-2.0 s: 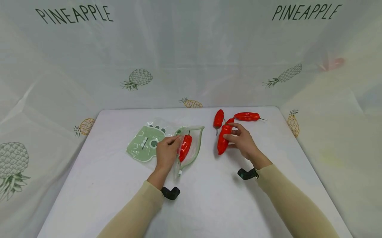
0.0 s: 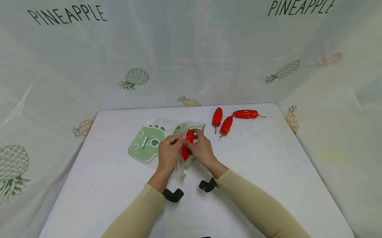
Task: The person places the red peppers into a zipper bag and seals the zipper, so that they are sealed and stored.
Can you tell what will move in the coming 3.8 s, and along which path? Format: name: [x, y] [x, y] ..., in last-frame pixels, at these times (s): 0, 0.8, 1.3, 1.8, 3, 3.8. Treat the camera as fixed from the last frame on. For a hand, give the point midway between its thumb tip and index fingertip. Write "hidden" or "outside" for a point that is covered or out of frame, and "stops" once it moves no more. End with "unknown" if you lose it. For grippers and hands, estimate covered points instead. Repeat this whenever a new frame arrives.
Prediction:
right hand: [188, 137] [187, 144] [194, 143] [207, 135] [230, 122] [232, 120]

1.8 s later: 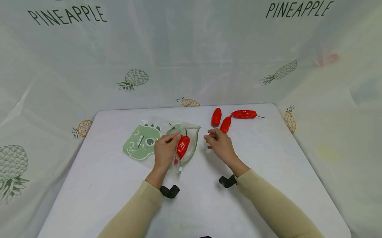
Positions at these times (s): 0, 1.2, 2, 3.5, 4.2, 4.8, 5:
right hand: [207, 135] [229, 122] [231, 120] [232, 121] [228, 120] [225, 123] [224, 124]

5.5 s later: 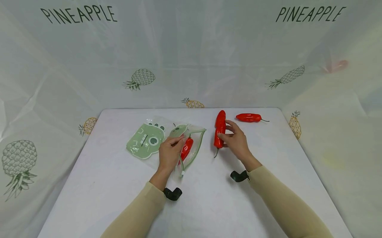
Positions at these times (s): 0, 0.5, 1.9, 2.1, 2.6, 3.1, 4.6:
red pepper: [220, 134] [209, 144] [194, 146] [194, 146] [190, 148] stops
right hand: [224, 128] [211, 138] [196, 137] [195, 137] [189, 146] [196, 142] [225, 122]

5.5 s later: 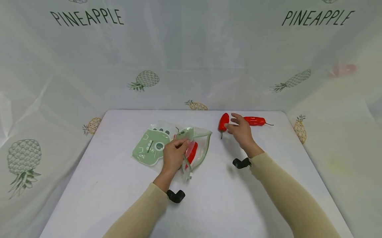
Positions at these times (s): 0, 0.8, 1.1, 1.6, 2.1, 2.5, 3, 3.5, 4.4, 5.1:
red pepper: [224, 122] [224, 122] [223, 122] [222, 123] [221, 128] [219, 129] [218, 129] [220, 134] [213, 147] [203, 147]
left hand: [190, 142] [190, 143] [190, 143] [190, 143] [190, 144] [191, 145] [191, 144] [191, 144] [192, 141] [198, 144]
right hand: [231, 119] [230, 118] [229, 116] [230, 118] [226, 125] [223, 127] [222, 125] [225, 128] [218, 141] [208, 140]

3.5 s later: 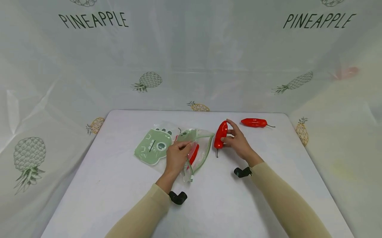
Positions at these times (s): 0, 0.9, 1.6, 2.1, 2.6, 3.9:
red pepper: [221, 135] [214, 147] [204, 148] [197, 147] [193, 150] [191, 152]
right hand: [226, 129] [219, 141] [209, 141] [198, 141] [192, 147] [207, 146]

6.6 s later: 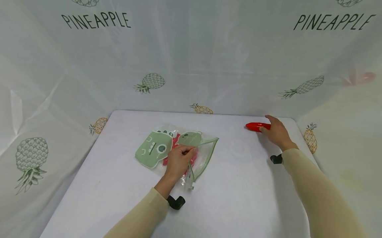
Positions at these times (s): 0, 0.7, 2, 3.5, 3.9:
red pepper: [259, 127] [256, 130] [243, 133] [207, 159] [204, 156]
right hand: [267, 122] [263, 127] [250, 129] [209, 153] [207, 149]

